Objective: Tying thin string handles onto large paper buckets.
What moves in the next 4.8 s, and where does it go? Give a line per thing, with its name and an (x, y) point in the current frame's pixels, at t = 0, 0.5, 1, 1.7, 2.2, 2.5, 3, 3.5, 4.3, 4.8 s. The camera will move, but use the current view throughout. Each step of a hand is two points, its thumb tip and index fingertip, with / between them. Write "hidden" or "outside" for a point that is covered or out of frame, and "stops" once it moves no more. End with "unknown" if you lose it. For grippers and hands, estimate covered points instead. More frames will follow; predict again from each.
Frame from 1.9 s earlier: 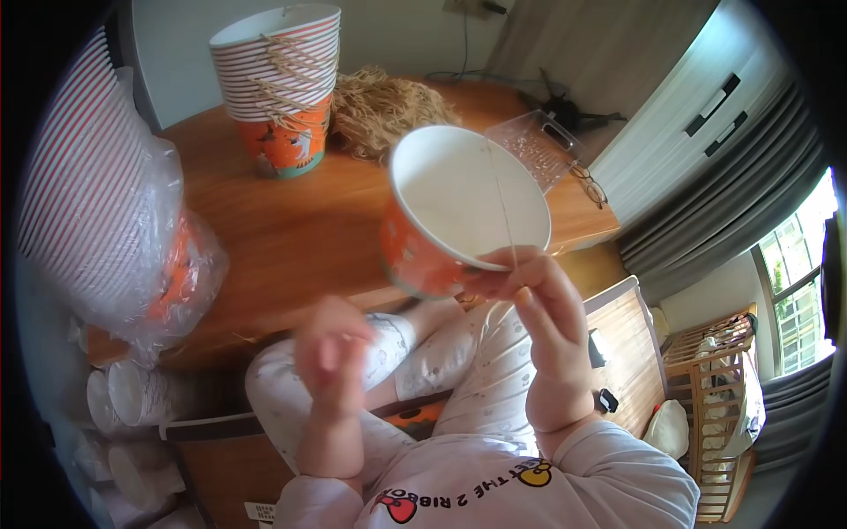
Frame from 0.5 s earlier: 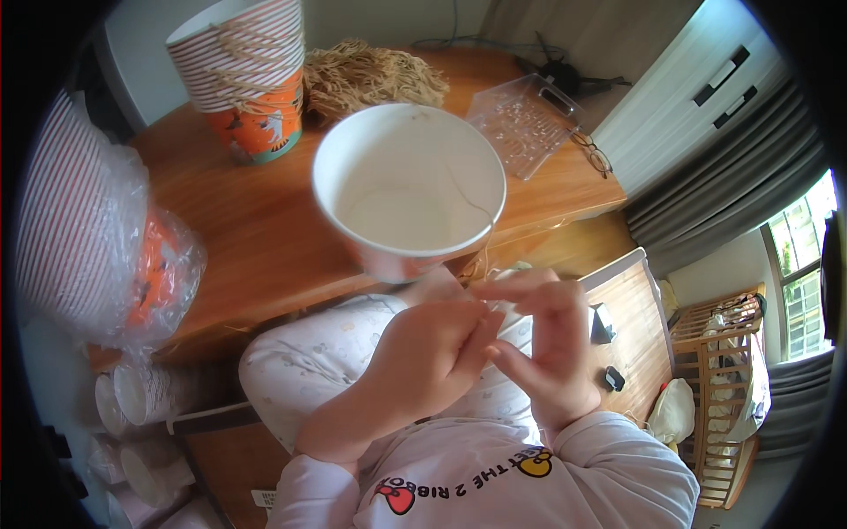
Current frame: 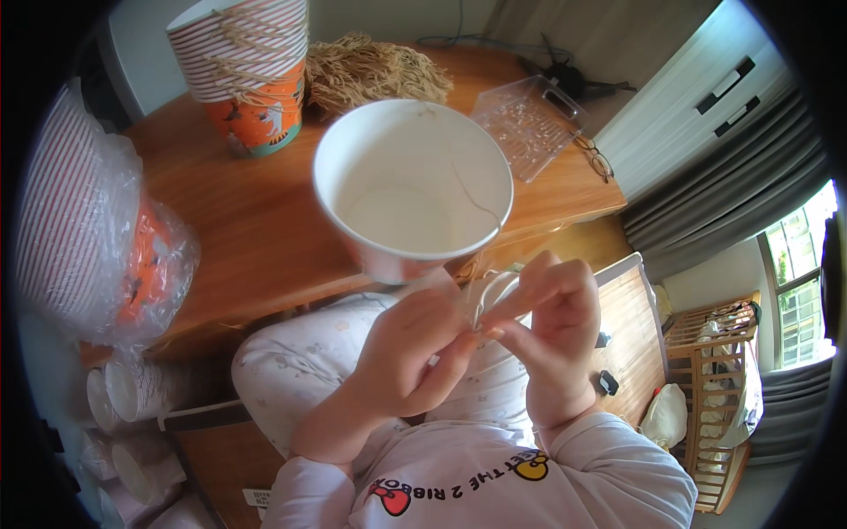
thin tan string: (496, 231) (497, 224) (495, 221) (470, 195) (471, 191) (469, 189) (490, 199) (494, 204) (461, 212) (458, 211)
left hand: (471, 342)/(466, 343) (441, 336)/(440, 341) (393, 279)/(391, 305) (421, 277)/(425, 275) (417, 278)/(415, 284) (424, 285)/(416, 289) (394, 275)/(400, 279) (417, 292)/(419, 286) (431, 302)/(429, 285) (420, 302)/(420, 283)
right hand: (484, 329)/(526, 300) (453, 336)/(474, 304) (505, 324)/(528, 296) (439, 279)/(410, 231) (435, 265)/(429, 226) (439, 251)/(449, 216) (426, 324)/(451, 336) (435, 307)/(466, 287) (435, 337)/(457, 347) (452, 301)/(479, 267)

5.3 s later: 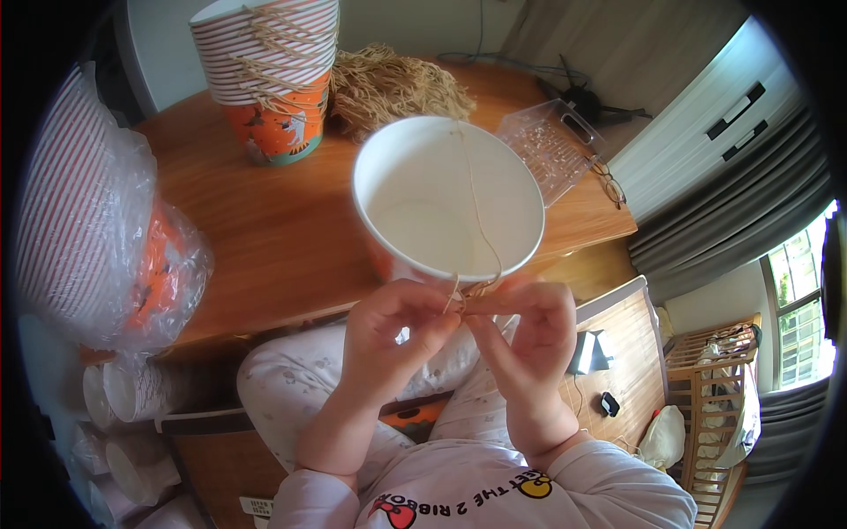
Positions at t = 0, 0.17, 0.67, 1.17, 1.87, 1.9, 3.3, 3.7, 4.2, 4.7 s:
orange paper bucket: (446, 205) (446, 205) (443, 203) (428, 210) (426, 213) (425, 214) (431, 211) stops
thin tan string: (487, 238) (486, 240) (487, 238) (468, 234) (464, 236) (463, 236) (468, 240) (468, 242) stops
left hand: (451, 324)/(446, 306) (453, 327)/(445, 310) (444, 316)/(435, 304) (428, 312)/(424, 307) (422, 323)/(420, 316) (421, 324)/(420, 316) (429, 317)/(423, 317) (429, 324)/(420, 322) (426, 328)/(424, 325) (426, 324)/(418, 315)
right hand: (467, 320)/(506, 294) (462, 328)/(492, 309) (463, 320)/(493, 316) (441, 307)/(462, 308) (439, 314)/(467, 299) (440, 314)/(468, 300) (450, 320)/(457, 313) (437, 334)/(441, 311) (441, 325)/(452, 312) (452, 325)/(502, 332)

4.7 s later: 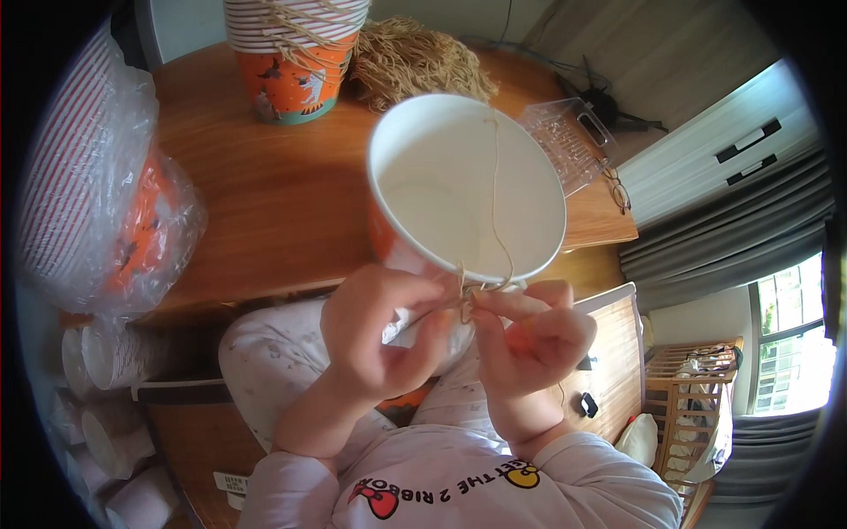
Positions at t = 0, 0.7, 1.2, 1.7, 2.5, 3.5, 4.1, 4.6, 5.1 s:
orange paper bucket: (463, 192) (456, 194) (450, 194) (455, 185) (467, 185) (509, 187) outside outside outside
thin tan string: (496, 230) (491, 233) (490, 238) (492, 227) (478, 215) (558, 217) hidden hidden hidden
left hand: (440, 306)/(435, 296) (440, 314)/(443, 301) (431, 307)/(434, 292) (445, 282)/(441, 290) (418, 303)/(442, 318) (400, 276)/(397, 236) unknown
right hand: (465, 309)/(519, 322) (451, 321)/(497, 297) (446, 311)/(487, 288) (453, 316)/(485, 303) (476, 333)/(506, 312) (571, 333)/(580, 312) (487, 293)/(513, 220) (474, 296)/(502, 220) (468, 285)/(493, 212)

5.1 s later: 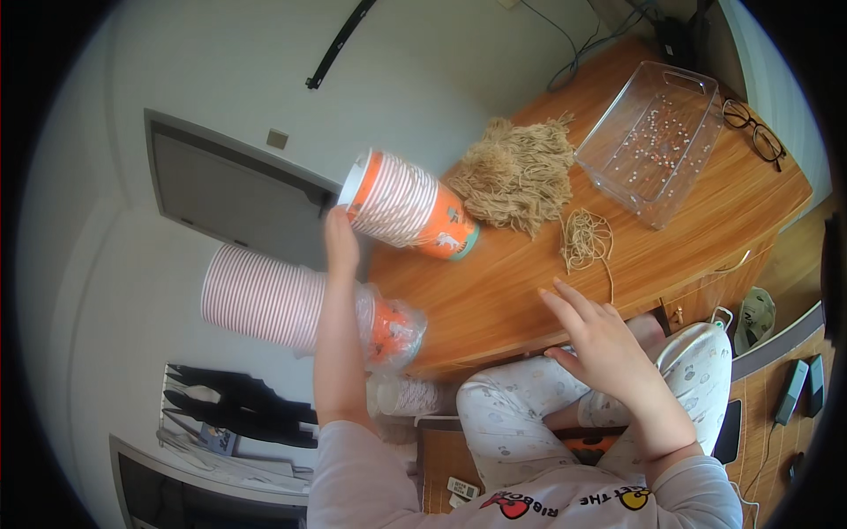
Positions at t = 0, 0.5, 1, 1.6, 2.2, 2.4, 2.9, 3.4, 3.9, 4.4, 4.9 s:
orange paper bucket: hidden hidden hidden (223, 268) (185, 227) (402, 296) (502, 305) (456, 286) (502, 353) (462, 289) (491, 288)
left hand: (335, 208)/(348, 209) (349, 207)/(359, 204) (199, 287)/(183, 280) (216, 297)/(220, 299) (184, 308)/(172, 303) (357, 378)/(339, 354) (429, 389)/(421, 365) (421, 374)/(415, 376) (461, 442)/(477, 431) (433, 353)/(436, 343) (471, 353)/(462, 326)
right hand: (559, 351)/(549, 292) (557, 346)/(550, 288) (558, 345)/(552, 303) (566, 331)/(560, 303) (554, 338)/(561, 278) (567, 414)/(606, 253) (525, 386)/(574, 323) (537, 406)/(592, 353) (576, 363)/(589, 301) (628, 308)/(630, 282) (623, 313)/(619, 296)

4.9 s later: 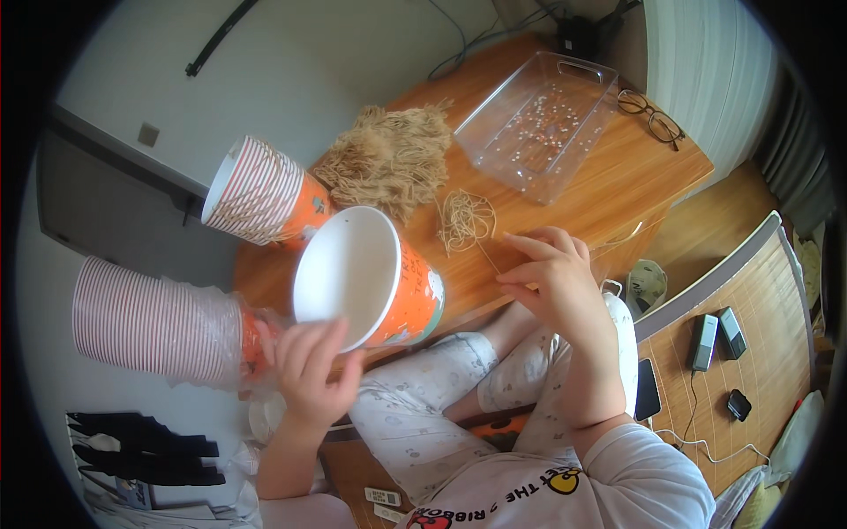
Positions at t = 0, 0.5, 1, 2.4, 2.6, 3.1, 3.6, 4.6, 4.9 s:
orange paper bucket: (367, 280) (360, 279) (360, 279) (360, 279) (360, 279) (360, 279) (364, 278) (342, 295) (335, 297)
thin tan string: (486, 255) (492, 229) (575, 310) (508, 399) (492, 400) (393, 417) (321, 402) (332, 355) (324, 356)
left hand: (355, 355)/(341, 325) (538, 309)/(503, 236) (525, 272)/(486, 220) (448, 354)/(467, 342) (450, 355)/(450, 360) (414, 395)/(413, 393) (336, 383)/(338, 382) (368, 363)/(358, 364) (368, 358)/(360, 359)
right hand: (516, 292)/(509, 275) (530, 289)/(528, 277) (749, 401)/(739, 416) (468, 352)/(470, 344) (458, 347)/(460, 338) (406, 400)/(413, 386) (395, 336)/(372, 330) (360, 354)/(325, 348) (351, 363)/(308, 345)

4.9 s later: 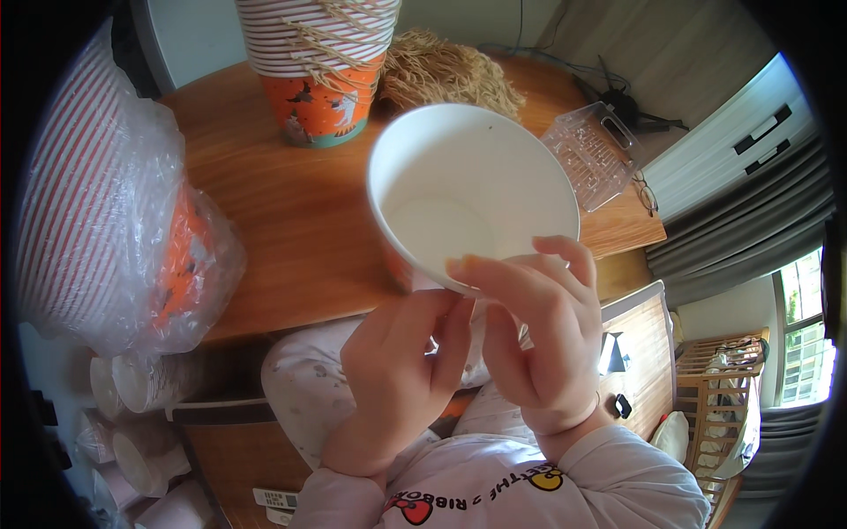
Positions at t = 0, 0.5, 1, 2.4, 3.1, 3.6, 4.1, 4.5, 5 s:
thin tan string: (470, 294) (473, 293) (469, 301) (474, 306) (456, 308) (449, 316) (448, 323) (449, 319) (454, 317)
left hand: (461, 309)/(455, 309) (461, 329)/(461, 316) (468, 336)/(472, 335) (483, 346)/(480, 326) (438, 326)/(428, 321) (438, 333)/(432, 323) (445, 332)/(432, 309) (438, 329)/(434, 311) (443, 335)/(433, 320)
right hand: (495, 311)/(474, 268) (487, 378)/(493, 384) (461, 366)/(485, 320) (472, 357)/(498, 334) (443, 326)/(453, 302) (448, 328)/(462, 304) (462, 332)/(462, 314) (463, 328)/(468, 315) (468, 324)/(483, 319)

